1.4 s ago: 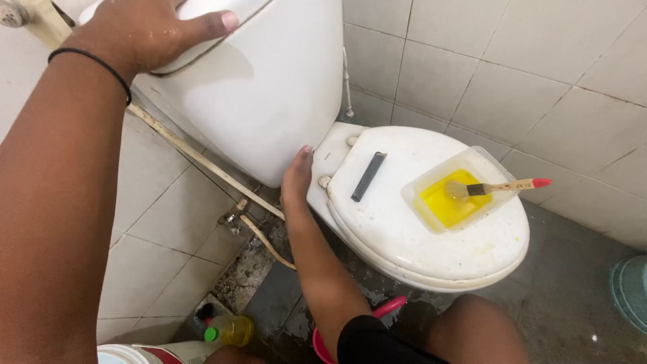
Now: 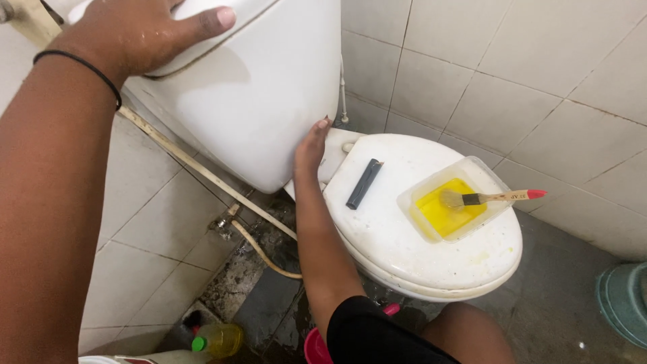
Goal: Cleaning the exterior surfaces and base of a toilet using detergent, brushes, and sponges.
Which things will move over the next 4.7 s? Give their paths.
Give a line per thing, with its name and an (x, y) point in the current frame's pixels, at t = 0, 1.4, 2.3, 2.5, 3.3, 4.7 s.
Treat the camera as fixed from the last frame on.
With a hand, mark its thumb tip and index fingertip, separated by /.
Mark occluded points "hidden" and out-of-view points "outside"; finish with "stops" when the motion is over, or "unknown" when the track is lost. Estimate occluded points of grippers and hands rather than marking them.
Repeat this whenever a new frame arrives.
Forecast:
small dark sandpaper piece: (327, 119) (339, 96) (338, 76) (331, 84) (336, 66) (324, 86)
left hand: (234, 20)/(195, 4) (225, 35)/outside (226, 31)/outside (219, 31)/outside (216, 21)/outside (218, 15)/outside
right hand: (325, 125)/(329, 119) (330, 94)/(337, 91) (331, 68)/(344, 74) (315, 85)/(336, 88) (326, 61)/(339, 64) (314, 87)/(323, 93)

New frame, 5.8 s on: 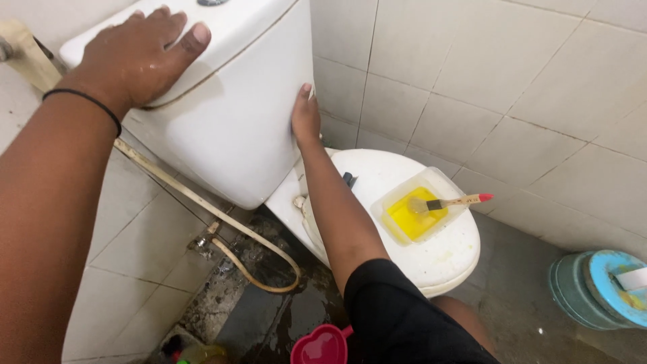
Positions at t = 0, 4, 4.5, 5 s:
left hand: (204, 43)/(176, 16) (200, 44)/(184, 39) (193, 39)/(176, 40) (190, 47)/(169, 45)
right hand: (307, 82)/(308, 93) (255, 165)/(280, 140) (297, 125)/(303, 122) (300, 132)/(299, 132)

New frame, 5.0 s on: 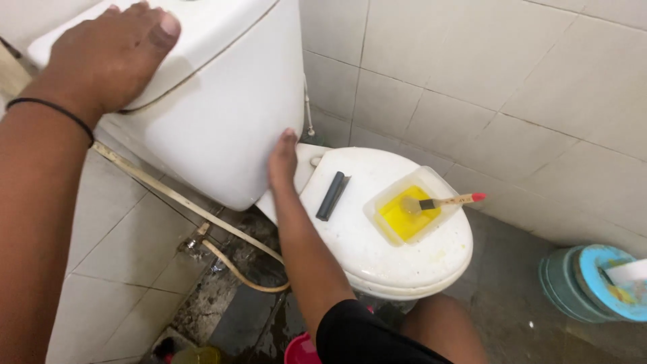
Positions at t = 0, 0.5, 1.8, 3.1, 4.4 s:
left hand: (179, 38)/(155, 35) (175, 37)/(153, 13) (180, 24)/(153, 29) (178, 22)/(161, 10) (184, 15)/(153, 47)
right hand: (293, 126)/(291, 126) (282, 110)/(285, 110) (294, 80)/(308, 89) (296, 111)/(292, 131) (298, 109)/(285, 139)

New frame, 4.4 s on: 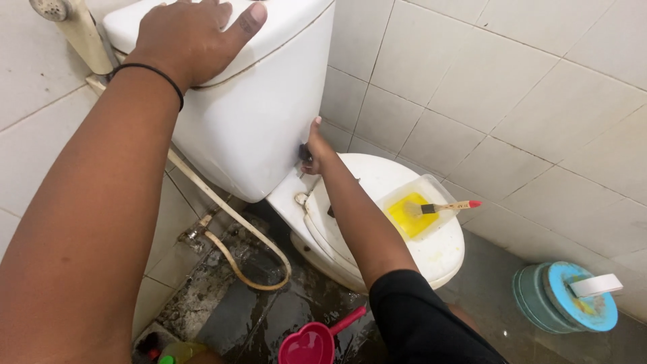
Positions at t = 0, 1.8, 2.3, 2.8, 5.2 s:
pink heart-shaped water dipper: (308, 345) (310, 343) (307, 342) (300, 280) (290, 112)
right hand: (318, 113)/(300, 140) (342, 308)/(337, 301) (341, 340)/(340, 329) (382, 282)/(366, 266) outside

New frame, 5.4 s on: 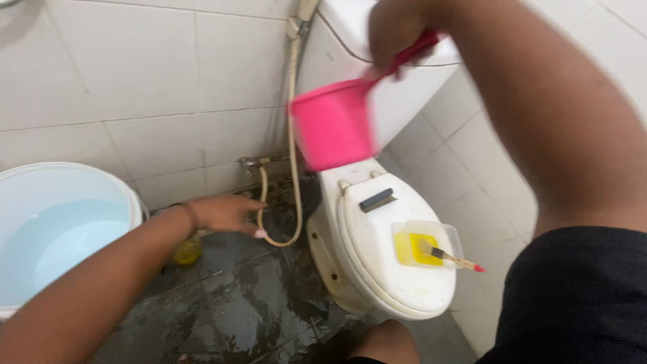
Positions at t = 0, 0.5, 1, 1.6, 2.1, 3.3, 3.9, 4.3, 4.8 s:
pink heart-shaped water dipper: (335, 124) (54, 210) (107, 213) (44, 198) (263, 67) (461, 123) (448, 172) (490, 212) outside
left hand: (261, 236)/(263, 203) (65, 327)/(40, 269) (72, 317)/(52, 266) (63, 317)/(49, 275) (59, 325)/(50, 291) (347, 195)/(349, 176) (374, 226)/(382, 204) (385, 231)/(396, 212) (454, 293)/(463, 223)
right hand: (346, 91)/(350, 86) (91, 211)/(91, 206) (93, 238)/(110, 232) (118, 195)/(109, 187) (354, 69)/(342, 62) (530, 114)/(535, 110) (500, 179)/(492, 169) (533, 247)/(536, 239) outside

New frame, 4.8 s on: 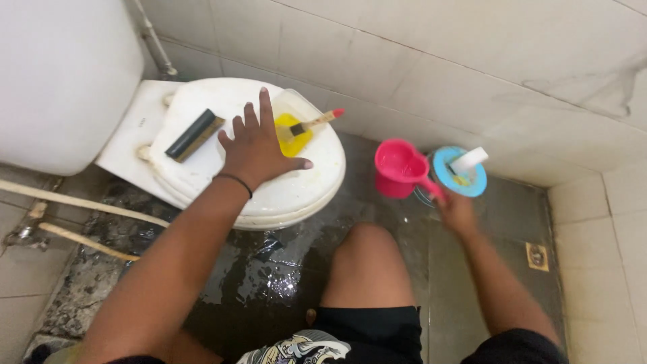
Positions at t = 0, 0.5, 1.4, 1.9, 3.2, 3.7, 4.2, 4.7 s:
pink heart-shaped water dipper: (400, 168) (387, 253) (431, 279) (483, 239) (174, 192) (223, 153) (192, 164) (295, 91)
clear plastic tub of yellow detergent: (296, 126) (323, 121) (381, 208) (363, 244) (339, 252) stops
wooden paintbrush with red tip: (311, 123) (340, 124) (392, 212) (372, 245) hidden (353, 252) stops
dark grey rolled sandpaper: (194, 135) (194, 135) (194, 135) (194, 135) (99, 186) (142, 210) (177, 207) (186, 201)
left hand: (313, 167)/(263, 88) (322, 159)/(301, 80) (375, 230)/(374, 186) (353, 268)/(352, 223) (94, 199)/(81, 180) (139, 228)/(131, 209) (180, 230)/(171, 213) (188, 222)/(174, 206)
right hand: (434, 196)/(437, 187) (393, 302)/(400, 288) (430, 322)/(432, 317) (504, 300)/(524, 294) (248, 213)/(246, 213) (286, 186)/(281, 189) (268, 196)/(257, 201) (350, 160)/(330, 157)

